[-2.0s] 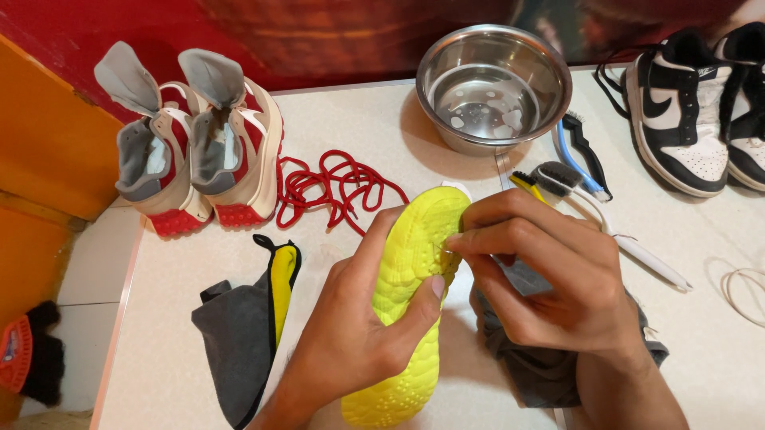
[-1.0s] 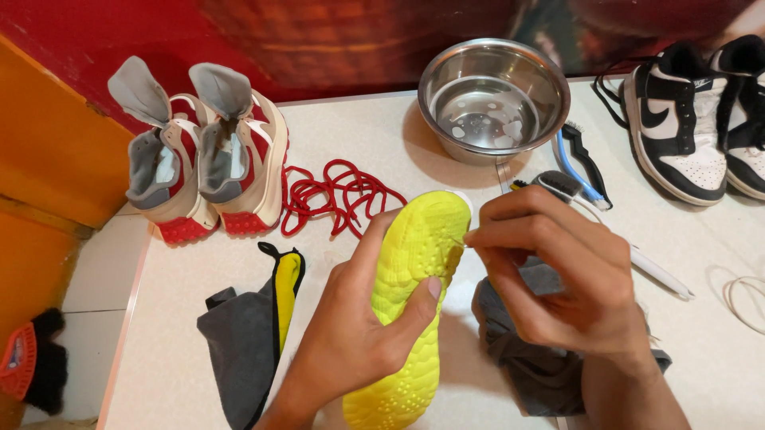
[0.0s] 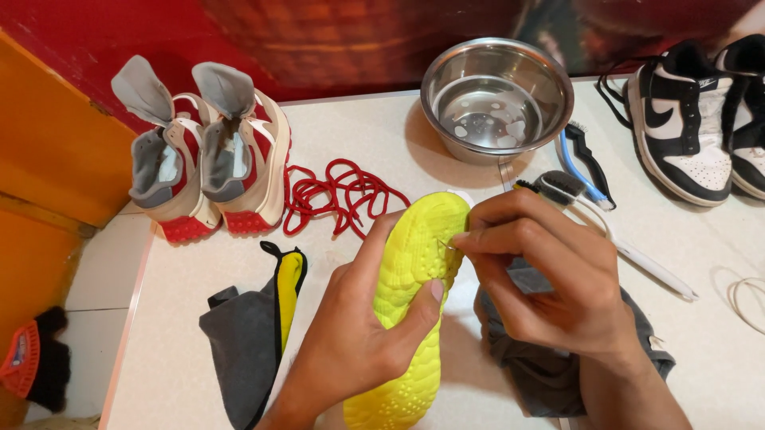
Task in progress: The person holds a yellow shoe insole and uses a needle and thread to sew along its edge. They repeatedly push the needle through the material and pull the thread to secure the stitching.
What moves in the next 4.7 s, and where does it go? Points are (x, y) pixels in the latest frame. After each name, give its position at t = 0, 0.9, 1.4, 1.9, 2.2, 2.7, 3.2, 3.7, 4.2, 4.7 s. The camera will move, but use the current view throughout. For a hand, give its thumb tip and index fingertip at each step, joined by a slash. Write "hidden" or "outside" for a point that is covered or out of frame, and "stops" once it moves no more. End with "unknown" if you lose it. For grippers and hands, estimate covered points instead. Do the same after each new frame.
thin needle with thread: (446, 244) (449, 242) (468, 238) (453, 263) stops
left hand: (438, 286)/(418, 219) (436, 287)/(415, 219) (428, 279)/(410, 218) stops
right hand: (473, 239)/(466, 241) (478, 236)/(467, 238) (495, 233)/(485, 238) (460, 266)/(479, 270) (461, 261)/(482, 268) (460, 261)/(481, 269) (463, 259)/(485, 269) (459, 265)/(479, 272) (459, 256)/(487, 265) (458, 259)/(481, 268)

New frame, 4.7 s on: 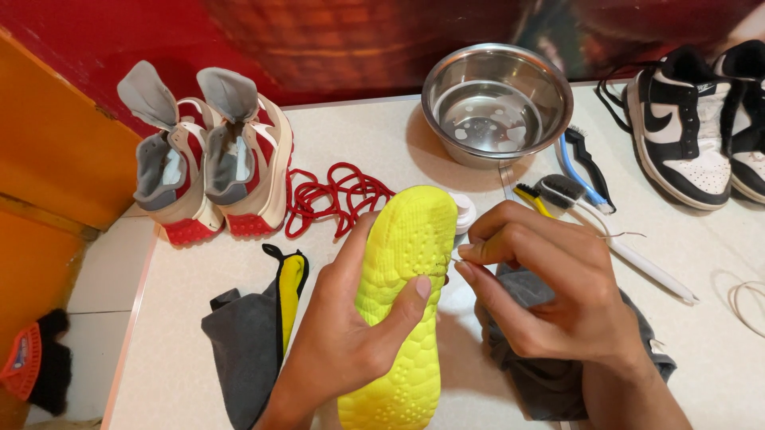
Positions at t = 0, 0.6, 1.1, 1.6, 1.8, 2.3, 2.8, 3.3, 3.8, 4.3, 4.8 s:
thin needle with thread: (455, 260) (455, 263) (453, 262) (452, 266) (454, 263) (453, 266) (463, 257) (458, 254) (456, 254) (457, 254) (469, 250)
right hand: (461, 259)/(483, 269) (459, 260)/(480, 267) (460, 264)/(476, 266) (459, 265)/(477, 270) (461, 261)/(479, 265) (460, 265)/(477, 270) (472, 257)/(493, 262) (462, 259)/(478, 260) (460, 257)/(478, 260) (460, 257)/(479, 259) (475, 250)/(489, 255)

